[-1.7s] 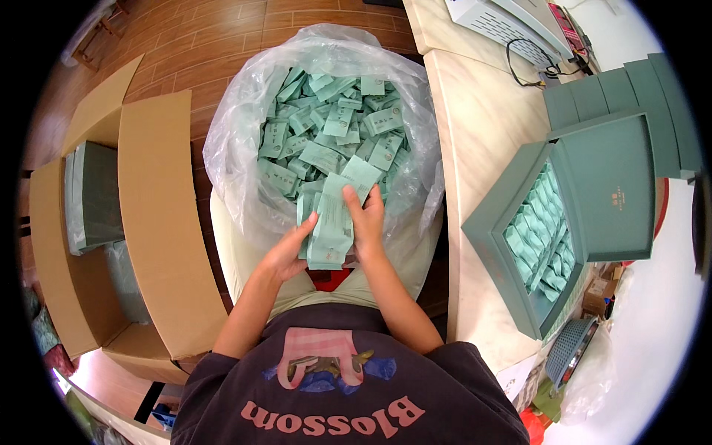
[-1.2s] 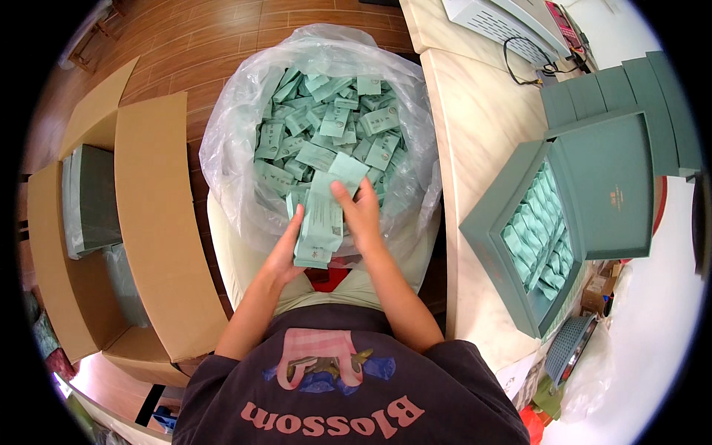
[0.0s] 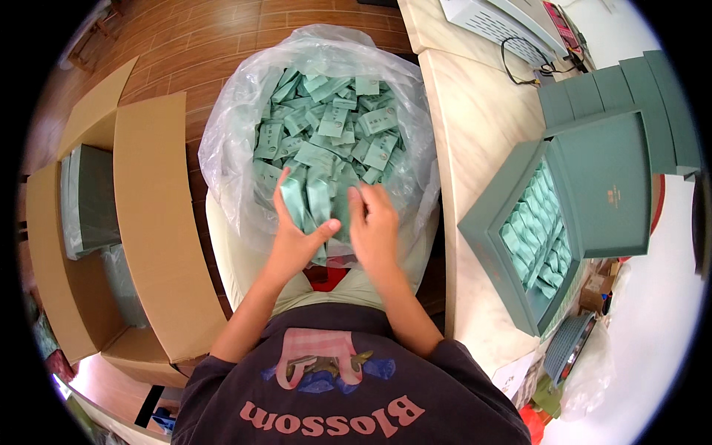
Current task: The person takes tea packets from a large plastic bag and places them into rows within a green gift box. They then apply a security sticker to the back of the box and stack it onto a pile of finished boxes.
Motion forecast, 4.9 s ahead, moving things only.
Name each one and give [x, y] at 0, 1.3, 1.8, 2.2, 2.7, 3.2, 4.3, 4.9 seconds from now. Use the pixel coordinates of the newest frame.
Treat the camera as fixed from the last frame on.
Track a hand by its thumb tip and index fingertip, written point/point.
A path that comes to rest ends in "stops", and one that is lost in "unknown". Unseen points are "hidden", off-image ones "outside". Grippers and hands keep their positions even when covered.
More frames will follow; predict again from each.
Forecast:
bunch of green tea packets: [314, 206] [548, 318] [539, 294] stops
small bunch of green tea packets: hidden hidden hidden hidden hidden [360, 159] [314, 219] [323, 247]
left hand: [335, 219]/[289, 172] [399, 263]/[412, 236] [386, 255]/[396, 240] [375, 244]/[384, 234] [294, 211]/[300, 201] [322, 205]/[314, 186] [283, 196]/[319, 195] [302, 212]/[335, 214]
right hand: [357, 190]/[356, 182] [543, 335]/[554, 321] [529, 305]/[557, 285] [545, 299]/[544, 299] [323, 179]/[332, 148] [356, 169]/[367, 165] [307, 257]/[333, 249] [327, 240]/[340, 245]

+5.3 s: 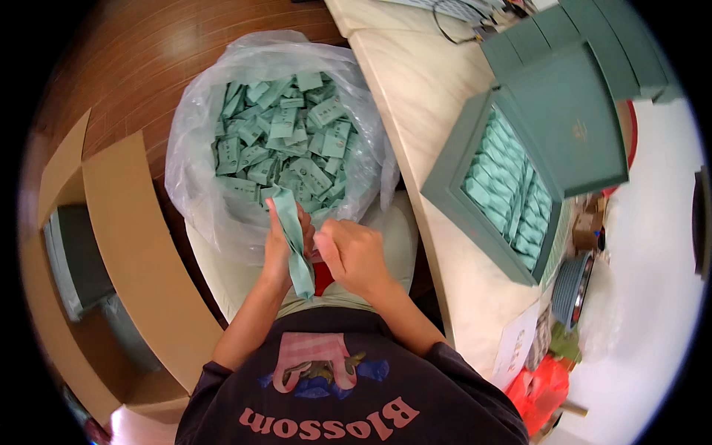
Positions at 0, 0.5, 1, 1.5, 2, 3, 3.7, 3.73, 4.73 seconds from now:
small bunch of green tea packets: [294, 243] [421, 249] [573, 261] [566, 261] [530, 246] [543, 264] stops
left hand: [268, 197]/[298, 222] [357, 215]/[388, 211] [522, 252]/[537, 234] [493, 233]/[523, 223] [516, 214]/[534, 214] [496, 253]/[519, 244] [531, 235]/[545, 220] [531, 237]/[546, 219] [525, 248]/[537, 218]
right hand: [316, 237]/[329, 241] [419, 271]/[436, 260] [566, 275]/[569, 269] [558, 267]/[561, 256] [518, 247]/[527, 244] [537, 255]/[539, 256] [554, 243]/[555, 242] [551, 241]/[553, 240] [538, 233]/[536, 227]

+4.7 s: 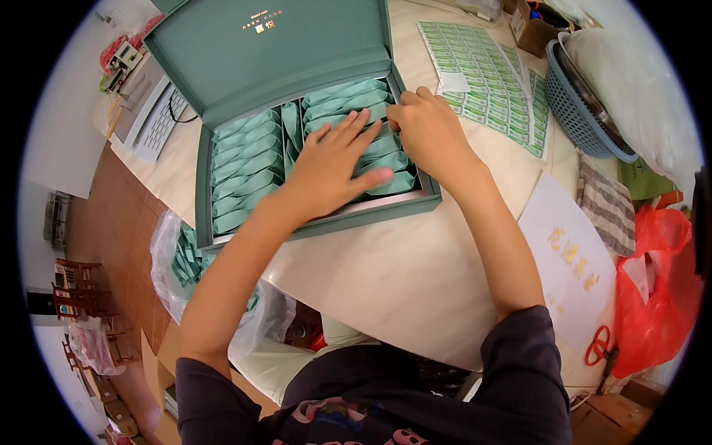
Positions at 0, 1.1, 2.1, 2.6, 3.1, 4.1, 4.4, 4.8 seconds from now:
left hand: [383, 169]/[372, 120] [291, 171]/[302, 142] [281, 191]/[286, 171] stops
right hand: [406, 124]/[396, 122] [563, 184]/[562, 179] [549, 179]/[559, 180] [535, 176]/[556, 179] [532, 182]/[544, 170] [502, 289]/[514, 269] [500, 285]/[508, 262] [504, 284]/[507, 269]

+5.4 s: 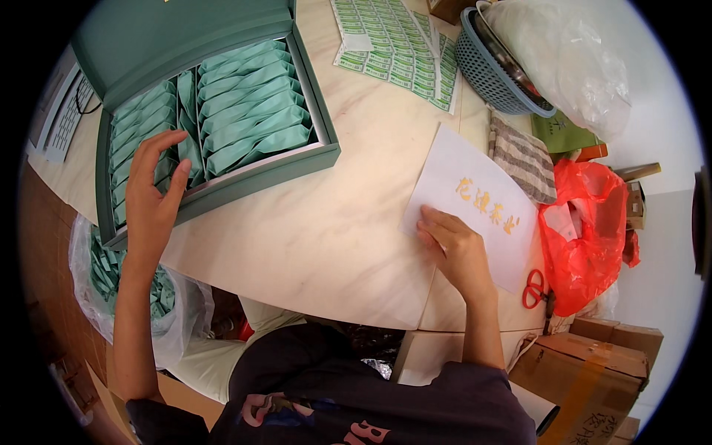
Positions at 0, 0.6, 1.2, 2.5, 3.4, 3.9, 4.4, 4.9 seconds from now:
green gift box: [200, 102] [200, 102] [200, 102] [200, 102] [200, 102] [200, 102] [200, 102] [225, 69]
translucent sheet with gold lettering: [476, 206] [468, 209] [468, 211] [479, 211] [474, 218] [196, 69] [180, 123] [162, 130]
left hand: [181, 164]/[181, 137] [183, 165]/[183, 136] [273, 190]/[283, 171] [432, 194]/[426, 155] [437, 223]/[435, 211] [109, 155]/[111, 150] [124, 188]/[99, 159] [94, 225]/[74, 204]
right hand: [428, 231]/[427, 221] [462, 147]/[470, 142] [490, 141]/[484, 149] [435, 159]/[450, 174] [451, 171]/[453, 180] [428, 181]/[432, 193] [353, 143]/[360, 154] outside

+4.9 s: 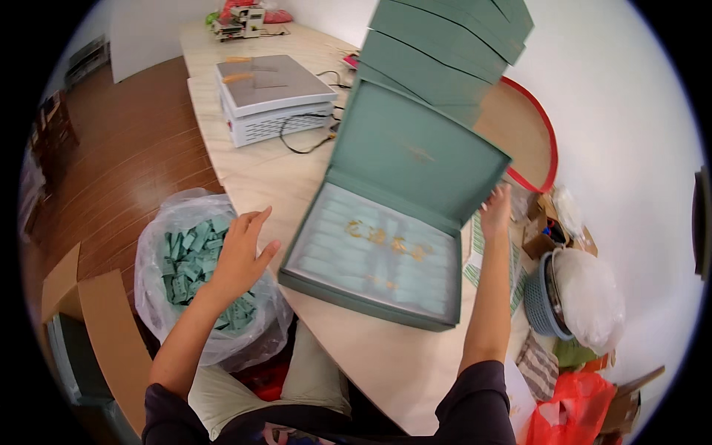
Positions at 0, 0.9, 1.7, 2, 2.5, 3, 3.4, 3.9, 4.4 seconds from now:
green gift box: [389, 220] [363, 248] [352, 209] [404, 200] [332, 247] [330, 252] [328, 250] [327, 249] [334, 250]
left hand: [273, 243]/[266, 210] [276, 279]/[273, 248] [274, 320]/[286, 285] [282, 311]/[268, 266] [283, 287]/[289, 264] [279, 281]/[283, 263] [278, 280]/[281, 262] [280, 282]/[282, 262] [309, 286]/[306, 253]
right hand: [506, 188]/[490, 182] [450, 273]/[450, 265] [354, 274]/[410, 241] [462, 222]/[499, 215] [427, 240]/[434, 239] [472, 251]/[484, 255] [476, 251]/[481, 256] [470, 248]/[472, 248] [466, 248]/[483, 242]

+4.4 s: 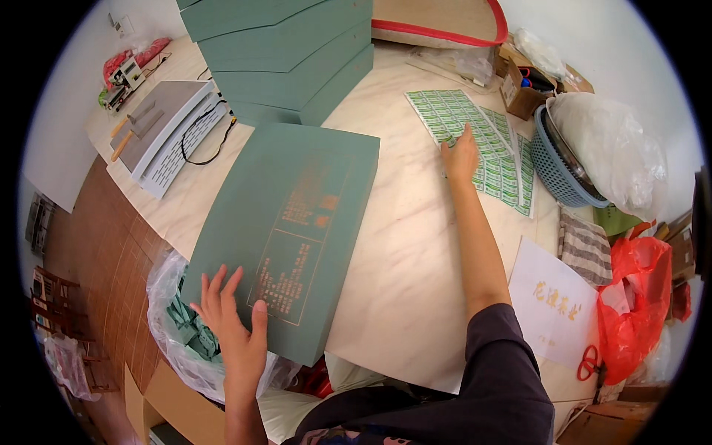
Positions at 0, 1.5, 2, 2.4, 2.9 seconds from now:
green gift box: [287, 236] [246, 228] [249, 228] [251, 228] [256, 228]
small green security sticker: [449, 142] [308, 217] [308, 223] [306, 222] [312, 215]
sheet of green stickers: [467, 139] [434, 145] stops
left hand: [262, 305]/[241, 273] [294, 280]/[281, 235] [296, 283]/[280, 235] [299, 283]/[289, 230] [324, 281]/[298, 220]
right hand: [447, 143]/[461, 128] [308, 208]/[311, 207] [310, 213]/[313, 209] [309, 213]/[313, 209] [334, 155]/[343, 152]

